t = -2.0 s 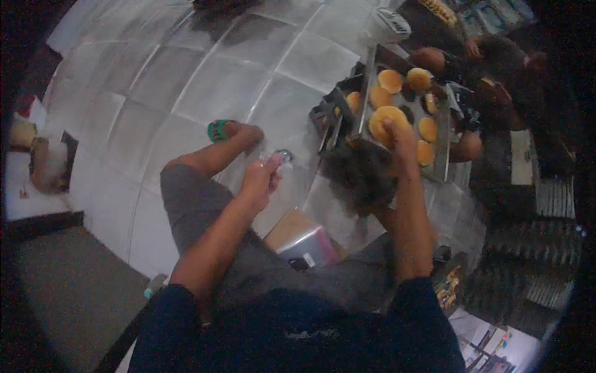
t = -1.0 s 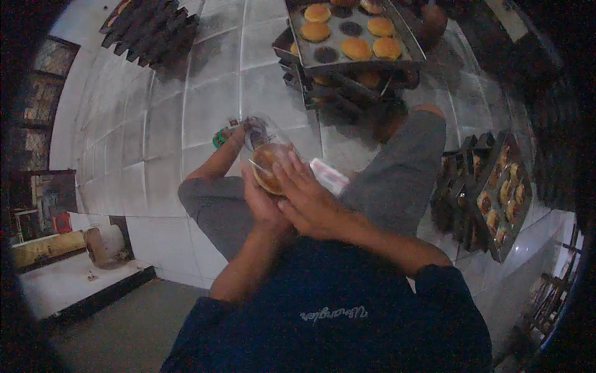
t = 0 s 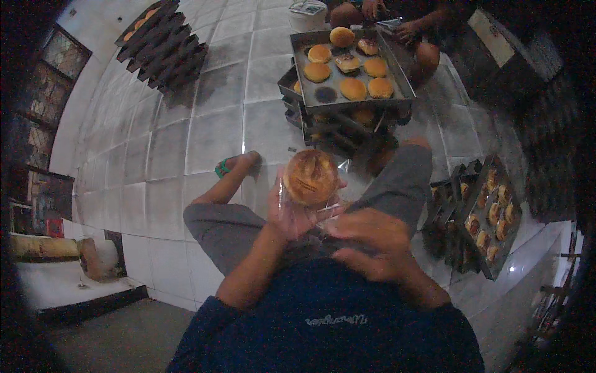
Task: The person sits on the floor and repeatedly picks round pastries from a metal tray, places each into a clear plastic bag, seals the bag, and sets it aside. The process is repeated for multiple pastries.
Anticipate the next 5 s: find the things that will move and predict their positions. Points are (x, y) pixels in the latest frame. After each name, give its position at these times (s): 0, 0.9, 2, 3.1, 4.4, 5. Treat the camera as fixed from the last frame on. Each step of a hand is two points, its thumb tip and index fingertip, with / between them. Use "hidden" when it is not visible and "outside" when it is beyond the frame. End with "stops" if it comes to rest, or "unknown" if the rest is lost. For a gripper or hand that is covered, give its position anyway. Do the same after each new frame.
round golden pastry: (310, 176) (294, 147) (302, 156) (377, 211) (356, 173) (318, 94)
clear printed plastic bag: (310, 185) (294, 155) (305, 164) (379, 203) (356, 173) (318, 94)
left hand: (274, 167)/(324, 163) (240, 141)/(309, 122) (252, 144)/(313, 125) (366, 183)/(363, 183) (337, 208)/(337, 201) (314, 231)/(310, 228)
right hand: (326, 251)/(325, 232) (295, 230)/(296, 212) (312, 240)/(310, 216) (407, 198)/(406, 197) (362, 177)/(368, 154) (326, 227)/(331, 216)

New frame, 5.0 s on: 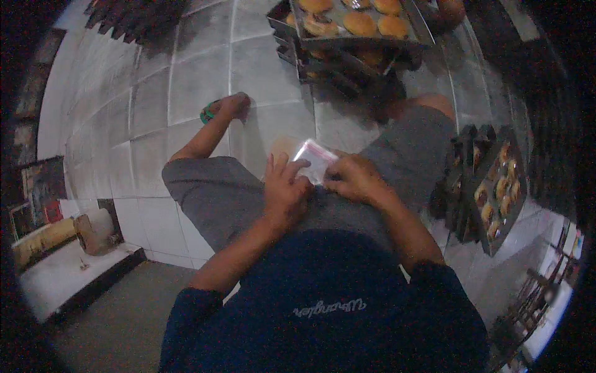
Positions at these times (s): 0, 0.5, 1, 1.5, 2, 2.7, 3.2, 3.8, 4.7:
round golden pastry: (359, 23) (359, 23) (359, 23) (353, 25) (299, 113) (261, 155) (302, 152) (349, 152) (320, 120)
clear printed plastic bag: (313, 161) (310, 169) (259, 127) (264, 122) (276, 120) (260, 141) (301, 155) (336, 156) (317, 133)
left hand: (309, 187)/(305, 184) (310, 204)/(301, 199) (249, 121)/(256, 129) (250, 110)/(259, 123) (247, 115)/(280, 114) (229, 155)/(262, 136) (294, 162)/(296, 173) (295, 149)/(314, 166) (262, 100)/(337, 89)
right hand: (324, 181)/(330, 169) (326, 189)/(328, 175) (331, 60)/(335, 64) (350, 23)/(357, 24) (296, 123)/(312, 99) (297, 234)/(289, 209) (319, 148)/(320, 141) (354, 137)/(358, 131) (298, 208)/(309, 197)

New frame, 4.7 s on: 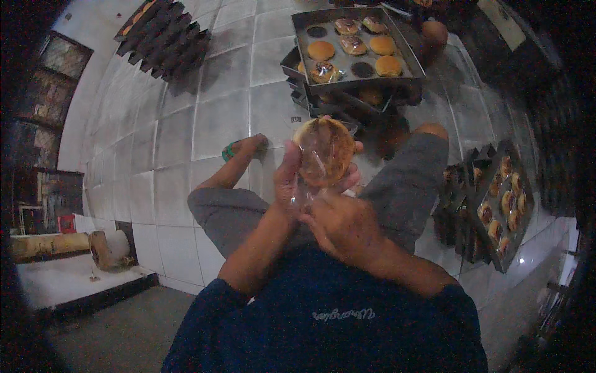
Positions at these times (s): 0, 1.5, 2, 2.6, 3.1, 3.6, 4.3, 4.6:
round golden pastry: (323, 152) (388, 200) (379, 181) (378, 202) (386, 62) (347, 52) stops
clear printed plastic bag: (321, 162) (382, 200) (377, 176) (377, 202) (385, 62) (347, 52) stops
clear printed plastic bag: hidden hidden hidden hidden hidden (321, 195) (284, 159) (299, 150)
left hand: (280, 137)/(336, 128) (378, 163)/(377, 166) (372, 138)/(372, 144) (372, 208)/(365, 202) (317, 201)/(321, 191) (335, 238)/(328, 236) (275, 162)/(275, 163) (290, 157)/(288, 157)
right hand: (308, 223)/(316, 214) (453, 183)/(447, 175) (433, 165)/(432, 166) (433, 206)/(431, 204) (393, 78)/(397, 59) (333, 199)/(337, 192) (324, 77)/(333, 70) (350, 58)/(362, 48)

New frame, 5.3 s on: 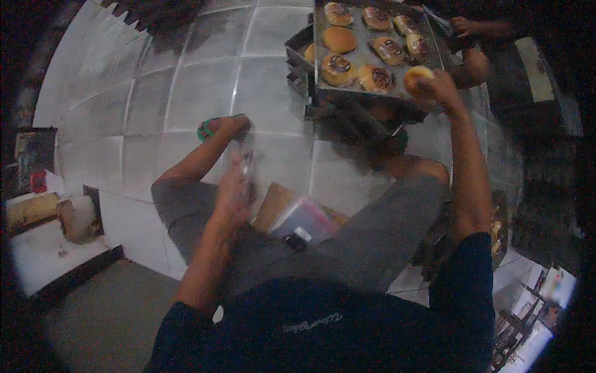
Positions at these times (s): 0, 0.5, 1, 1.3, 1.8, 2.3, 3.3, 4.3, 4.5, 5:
round golden pastry: (419, 81) (321, 193) (323, 214) (278, 198) (311, 208) (332, 215) (380, 245) (365, 243) (370, 242) (423, 88)
clear printed plastic bag: (245, 168) (269, 166) (283, 187) (276, 187) (303, 213) (325, 226) (380, 237) (364, 242) (369, 241) (422, 87)
left hand: (238, 160)/(248, 174) (247, 179)/(280, 180) (288, 227)/(282, 196) (249, 201)/(277, 186) (293, 232)/(295, 216) (282, 191)/(353, 195) (378, 217)/(373, 207) (352, 258)/(347, 249) (350, 251)/(346, 241) (285, 228)/(288, 214)
right hand: (413, 77)/(419, 75) (319, 216)/(338, 190) (332, 239)/(327, 206) (271, 238)/(275, 211) (327, 210)/(333, 204) (332, 290)/(337, 269) (414, 239)/(415, 230) (406, 256)/(410, 248) (390, 263)/(402, 243) (416, 102)/(421, 83)

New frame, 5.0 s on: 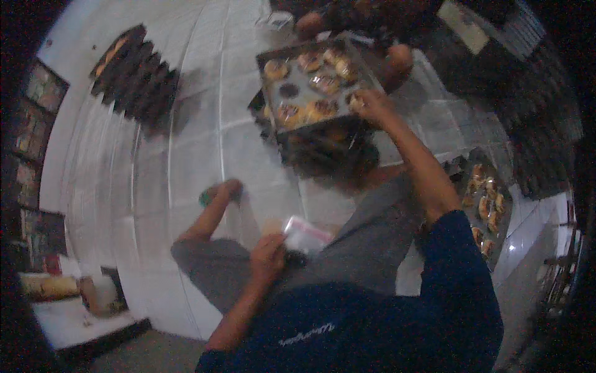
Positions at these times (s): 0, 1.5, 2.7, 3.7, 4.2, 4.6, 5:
round golden pastry: (290, 114) (290, 114) (290, 114) (476, 240) (482, 257) hidden hidden
round golden pastry: (321, 109) (321, 109) (321, 109) (499, 230) (495, 246) (495, 246) hidden
round golden pastry: (357, 102) (350, 102) (350, 102) (514, 202) (504, 224) stops
round golden pastry: (285, 98) (285, 98) (285, 98) (482, 204) (486, 230) (483, 221) (475, 223)
clear printed plastic bag: (290, 114) (290, 114) (290, 114) (476, 240) (482, 257) hidden hidden
clear printed plastic bag: (321, 109) (321, 109) (321, 109) (499, 230) (495, 246) (495, 246) hidden
clear printed plastic bag: (357, 102) (350, 102) (350, 102) (514, 202) (504, 224) stops
clear printed plastic bag: hidden (297, 237) (249, 211) (240, 206) (239, 204) (231, 212) (229, 209)
square metal baking tray: (317, 87) (317, 87) (312, 91) (484, 185) (490, 210) stops
left hand: (284, 250)/(283, 237) (297, 261)/(289, 257) (246, 214)/(248, 217) (233, 209)/(238, 207) (230, 204)/(234, 202) (219, 208)/(224, 204) (223, 221)/(225, 217)
right hand: (351, 114)/(350, 99) (301, 252)/(304, 237) (295, 123)/(294, 130) (488, 259)/(485, 249) (488, 254)/(495, 252) (478, 223)/(486, 214) (480, 230)/(487, 226)

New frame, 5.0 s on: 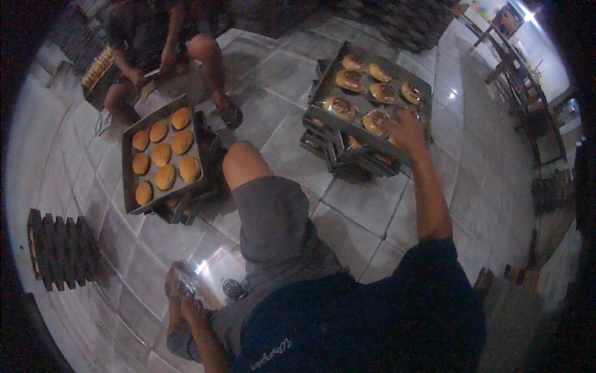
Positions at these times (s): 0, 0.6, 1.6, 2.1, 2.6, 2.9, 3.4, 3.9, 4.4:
round golden pastry: (189, 169) (189, 169) (182, 254) (183, 263) (192, 295) (198, 277) (195, 269) (187, 269) (264, 236)
clear printed plastic bag: (187, 283) (188, 282) (182, 271) (167, 268) (183, 288) (200, 281) (197, 278) (192, 271) (258, 230)
left hand: (191, 296)/(190, 292) (194, 288)/(192, 286) (184, 281)/(192, 280) (180, 275)/(176, 269) (185, 306)/(191, 284) (211, 289)/(215, 285) (169, 281)/(189, 249) (168, 272)/(180, 248) (235, 235)/(239, 231)
right hand: (387, 124)/(393, 114) (288, 129)/(295, 115) (178, 256)/(176, 237) (184, 268)/(183, 252) (194, 299)/(184, 284) (195, 273)/(194, 267) (215, 291)/(210, 281) (249, 337)/(241, 329) (265, 217)/(265, 213)

